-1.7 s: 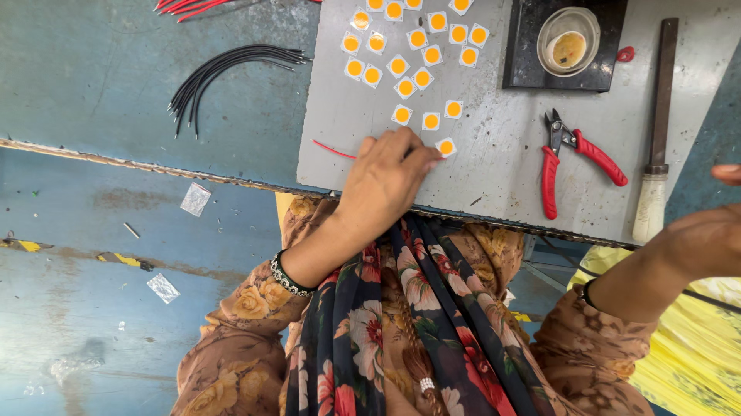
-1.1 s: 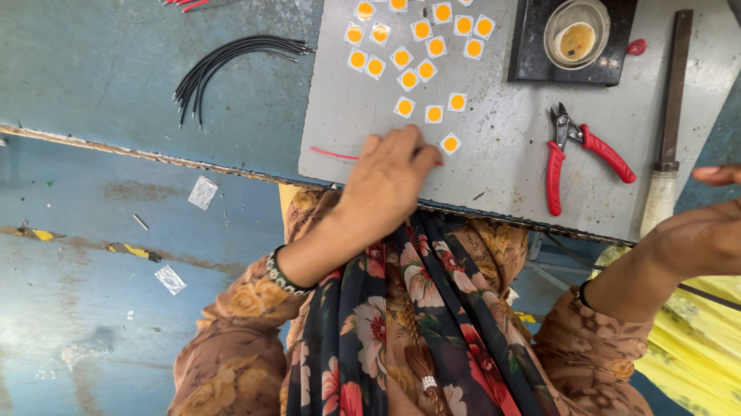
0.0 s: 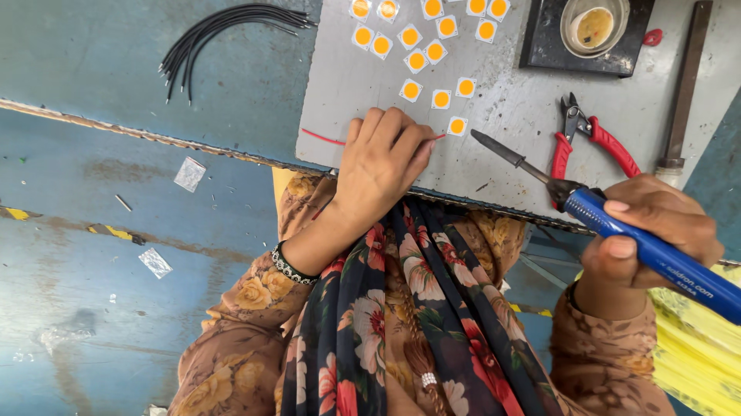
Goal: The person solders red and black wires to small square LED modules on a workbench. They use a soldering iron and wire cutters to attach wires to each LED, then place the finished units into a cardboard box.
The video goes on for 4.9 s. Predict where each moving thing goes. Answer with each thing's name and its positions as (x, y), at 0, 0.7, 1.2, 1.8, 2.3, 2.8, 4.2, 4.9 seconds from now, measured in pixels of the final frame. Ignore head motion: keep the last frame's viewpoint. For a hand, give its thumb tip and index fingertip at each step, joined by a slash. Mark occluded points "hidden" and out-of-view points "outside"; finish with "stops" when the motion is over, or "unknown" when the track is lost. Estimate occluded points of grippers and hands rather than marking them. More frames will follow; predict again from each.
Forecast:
blue soldering iron: (602, 217) (591, 200) (568, 200) (562, 200) (562, 200) (546, 201) (520, 205) (526, 207)
red wire: (338, 142) (326, 144) stops
left hand: (429, 148)/(429, 137) (426, 133)/(422, 124) stops
right hand: (623, 229)/(630, 202) (617, 206)/(620, 185) (555, 199)/(566, 174) (544, 198)/(559, 177) (543, 195)/(557, 176) (529, 200)/(542, 182) (496, 215)/(508, 194) (508, 205)/(517, 188)

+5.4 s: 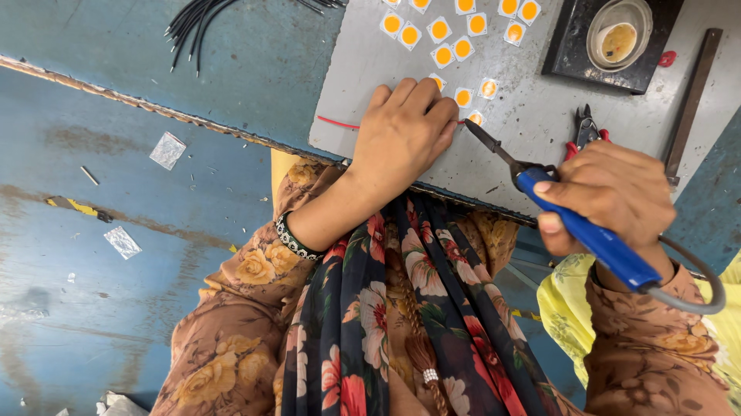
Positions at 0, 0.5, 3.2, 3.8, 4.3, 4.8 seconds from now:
blue soldering iron: (560, 205) (562, 205) hidden hidden (711, 117) (691, 191)
red wire: hidden hidden hidden hidden (476, 82) (451, 105)

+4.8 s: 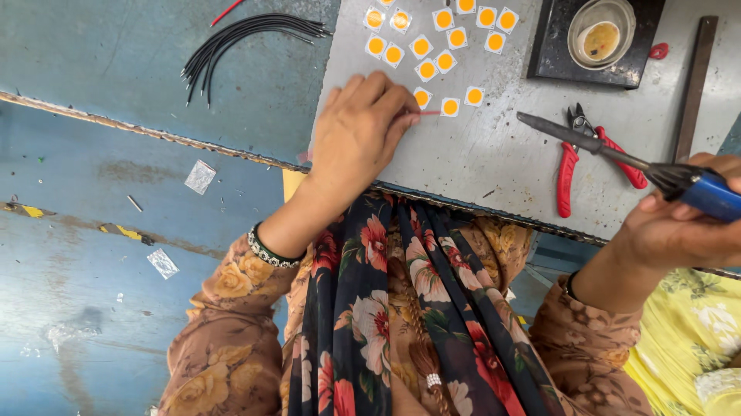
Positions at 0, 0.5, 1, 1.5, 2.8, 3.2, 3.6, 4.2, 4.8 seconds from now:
blue soldering iron: (683, 183) (604, 190) (555, 194) (539, 191) (546, 184) (535, 180) (529, 174) (549, 185) (534, 183)
red wire: (421, 113) (321, 143) stops
left hand: (417, 117)/(409, 110) (419, 134)/(413, 125) (420, 134)/(407, 131) stops
right hand: outside/(711, 190) (633, 200)/(637, 169) (528, 204)/(541, 172) (509, 199)/(525, 171) (522, 180)/(535, 158) (505, 166)/(516, 157) (496, 158)/(506, 155) (518, 180)/(529, 162) (502, 171)/(513, 160)

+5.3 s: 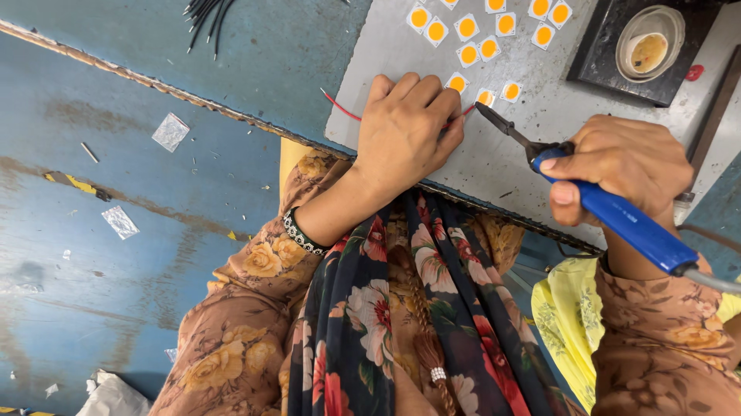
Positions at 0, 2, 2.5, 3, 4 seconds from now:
blue soldering iron: (581, 186) (697, 173) (684, 167) (739, 169) hidden
right hand: (555, 171)/(563, 165) outside/(684, 198) outside/(706, 173) outside/(730, 198) (546, 175)/(627, 144)

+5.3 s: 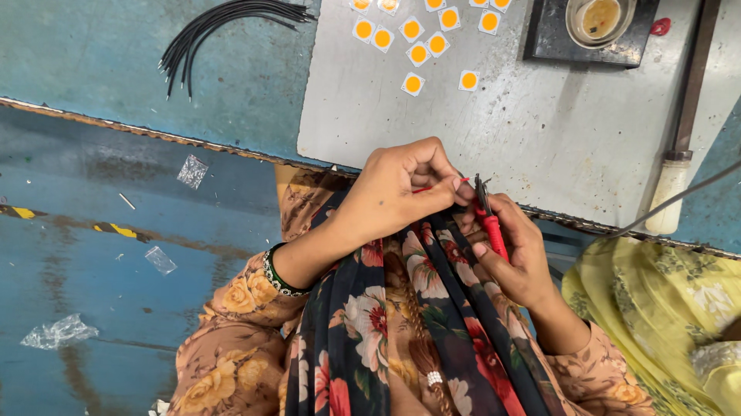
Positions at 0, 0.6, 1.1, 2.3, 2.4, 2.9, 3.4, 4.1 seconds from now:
red-handled wire cutters: (489, 216) (484, 216) (484, 217) (545, 160) (552, 145) (576, 123) stops
red wire: (421, 190) (418, 190) (418, 190) (406, 164) (399, 156) (230, 73) (342, 104) (301, 109)
left hand: (454, 188)/(447, 187) (449, 192)/(442, 190) (448, 192)/(442, 190) (430, 165)/(430, 161) (421, 158)/(423, 153) (313, 80)/(309, 72) (397, 101)/(398, 91) (398, 101)/(395, 90)
right hand: (479, 247)/(476, 200) (476, 244)/(474, 199) (473, 238)/(472, 200) (512, 184)/(575, 140) (518, 177)/(591, 130) outside/(735, 37) outside/(722, 73) (714, 184)/(665, 147)

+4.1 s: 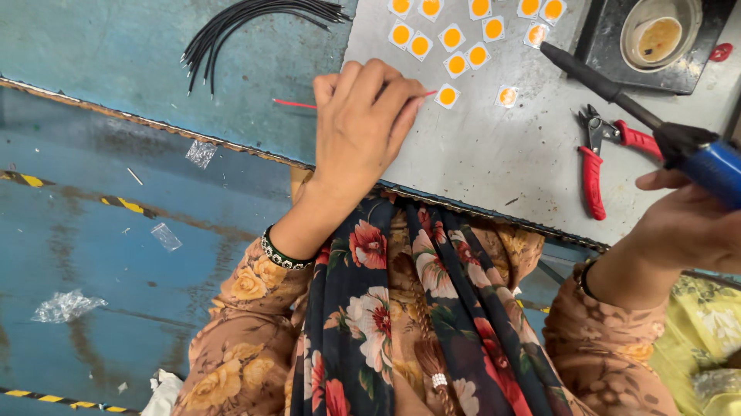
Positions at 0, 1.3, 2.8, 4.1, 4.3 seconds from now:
blue soldering iron: (689, 150) (637, 202) (581, 203) (583, 212) (568, 208)
red wire: (313, 106) (337, 97) (342, 81) (353, 72) (353, 72)
left hand: (417, 103)/(416, 93) (443, 113)/(442, 103) (428, 108)/(439, 100) (436, 111)/(439, 102) (436, 110)/(438, 102)
right hand: outside/(693, 167) (703, 236)/(692, 207) (564, 206)/(593, 178) (575, 207)/(596, 184) (548, 201)/(572, 183)

